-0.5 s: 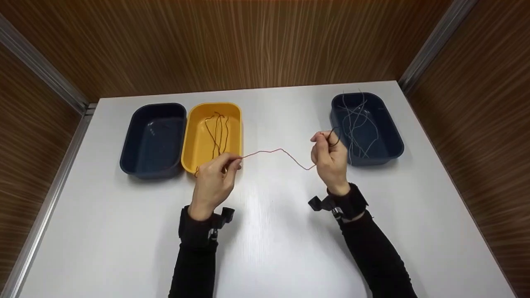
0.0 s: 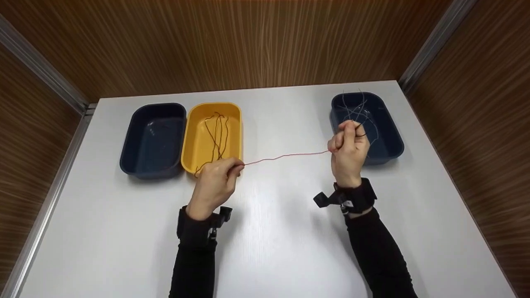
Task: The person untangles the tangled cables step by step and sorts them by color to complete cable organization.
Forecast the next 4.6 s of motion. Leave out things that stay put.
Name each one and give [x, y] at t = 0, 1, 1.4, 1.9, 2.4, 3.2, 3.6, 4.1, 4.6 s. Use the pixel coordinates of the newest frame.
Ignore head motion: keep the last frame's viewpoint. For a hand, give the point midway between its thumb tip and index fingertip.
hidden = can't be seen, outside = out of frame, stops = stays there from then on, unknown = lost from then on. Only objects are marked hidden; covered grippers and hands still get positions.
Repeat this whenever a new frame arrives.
thin red cable: [287, 155] [284, 153] [278, 148] [216, 126] [157, 121] [162, 129] stops
short black cable: [360, 132] [362, 135] [360, 134] [359, 133] [347, 132] [344, 132] [339, 133] [313, 149] [286, 164]
left hand: [248, 166] [244, 170] [231, 165] [183, 146] [144, 144] [157, 161] [159, 158] [209, 146] [280, 166]
right hand: [350, 124] [350, 123] [350, 124] [347, 124] [333, 127] [330, 130] [326, 132] [308, 145] [288, 158]

